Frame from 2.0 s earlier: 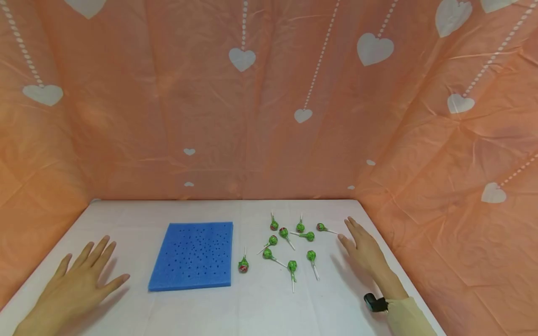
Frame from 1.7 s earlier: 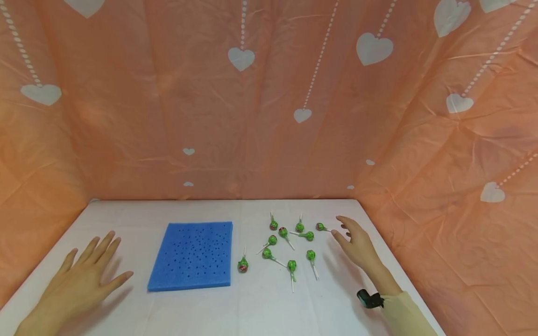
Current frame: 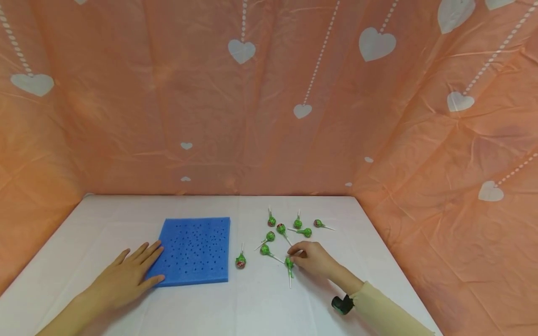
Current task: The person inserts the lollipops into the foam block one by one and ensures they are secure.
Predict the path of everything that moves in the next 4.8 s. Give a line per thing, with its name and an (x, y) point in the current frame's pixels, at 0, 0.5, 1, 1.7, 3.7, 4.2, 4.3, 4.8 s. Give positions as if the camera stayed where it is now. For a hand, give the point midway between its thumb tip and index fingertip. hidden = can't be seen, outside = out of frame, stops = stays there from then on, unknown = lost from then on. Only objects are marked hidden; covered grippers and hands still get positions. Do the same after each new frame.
green-wrapped lollipop: (289, 263) (289, 263) (288, 262) (281, 245) (216, 219) (200, 220) (199, 221) (194, 222)
right hand: (285, 258) (284, 259) (285, 258) (278, 242) (214, 216) (196, 218) (196, 218) (189, 220)

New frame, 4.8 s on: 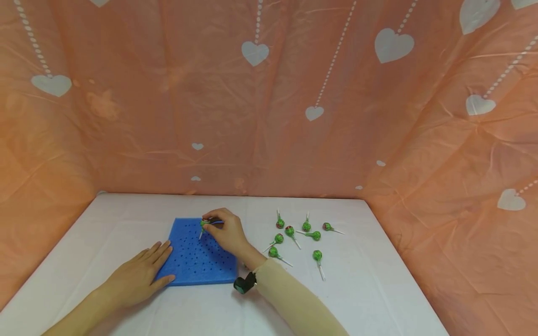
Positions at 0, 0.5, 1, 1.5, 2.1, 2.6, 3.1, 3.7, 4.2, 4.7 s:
right hand: (199, 222) (199, 223) (196, 226) (194, 229) (194, 229) (201, 227) (223, 235) (241, 262) (242, 268) (243, 268)

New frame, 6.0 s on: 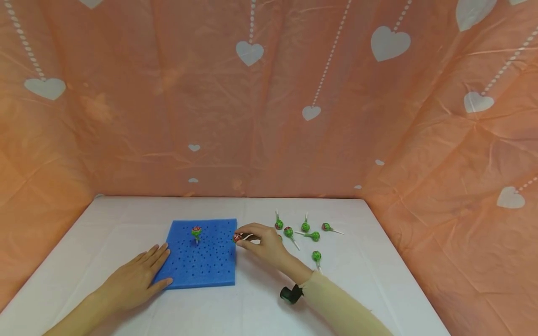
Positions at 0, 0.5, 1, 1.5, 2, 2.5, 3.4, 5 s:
green-wrapped lollipop: (238, 238) (223, 232) (211, 230) (208, 230) (206, 231) (205, 232) (206, 237) (207, 238)
right hand: (232, 239) (218, 232) (207, 228) (204, 228) (202, 229) (201, 232) (201, 233) (263, 247)

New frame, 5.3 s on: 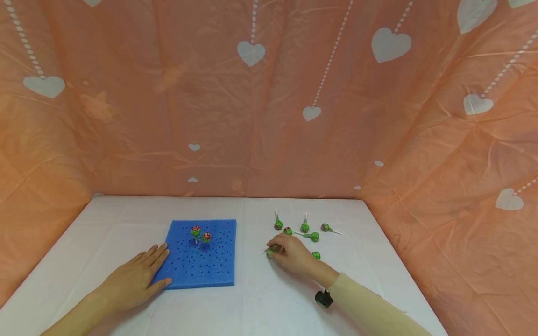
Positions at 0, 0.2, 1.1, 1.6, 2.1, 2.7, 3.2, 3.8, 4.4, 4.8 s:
green-wrapped lollipop: (271, 254) (271, 254) (271, 252) (263, 240) (249, 233) (235, 228) (227, 227) (219, 227) stops
right hand: (266, 251) (266, 253) (266, 252) (259, 241) (245, 235) (231, 230) (223, 228) (215, 228) (214, 229) (211, 231)

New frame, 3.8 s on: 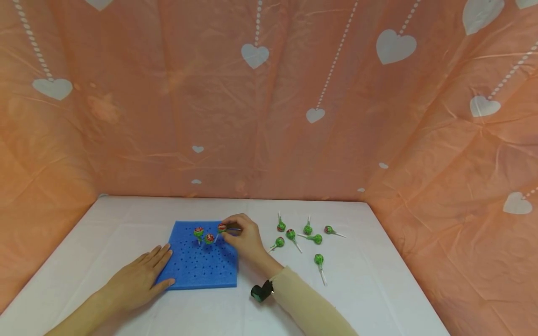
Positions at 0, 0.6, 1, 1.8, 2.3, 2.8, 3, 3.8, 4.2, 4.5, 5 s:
right hand: (218, 229) (217, 231) (214, 232) (214, 233) (214, 234) (216, 232) (219, 231) (260, 225) (279, 230) (280, 235) (276, 239)

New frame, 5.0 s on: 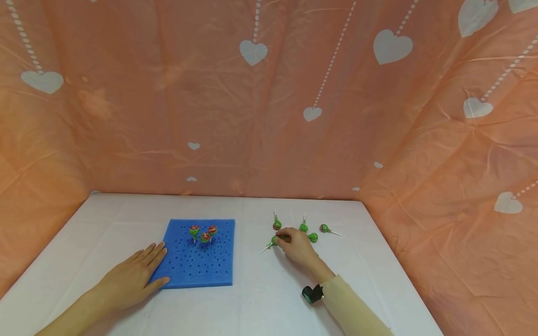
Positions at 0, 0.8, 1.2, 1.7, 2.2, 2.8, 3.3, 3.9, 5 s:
green-wrapped lollipop: (275, 241) (275, 240) (276, 239) (271, 230) (261, 225) (244, 223) (232, 224) (226, 227) (222, 232)
right hand: (272, 237) (273, 237) (274, 235) (268, 229) (257, 225) (239, 222) (227, 224) (220, 227) (216, 231)

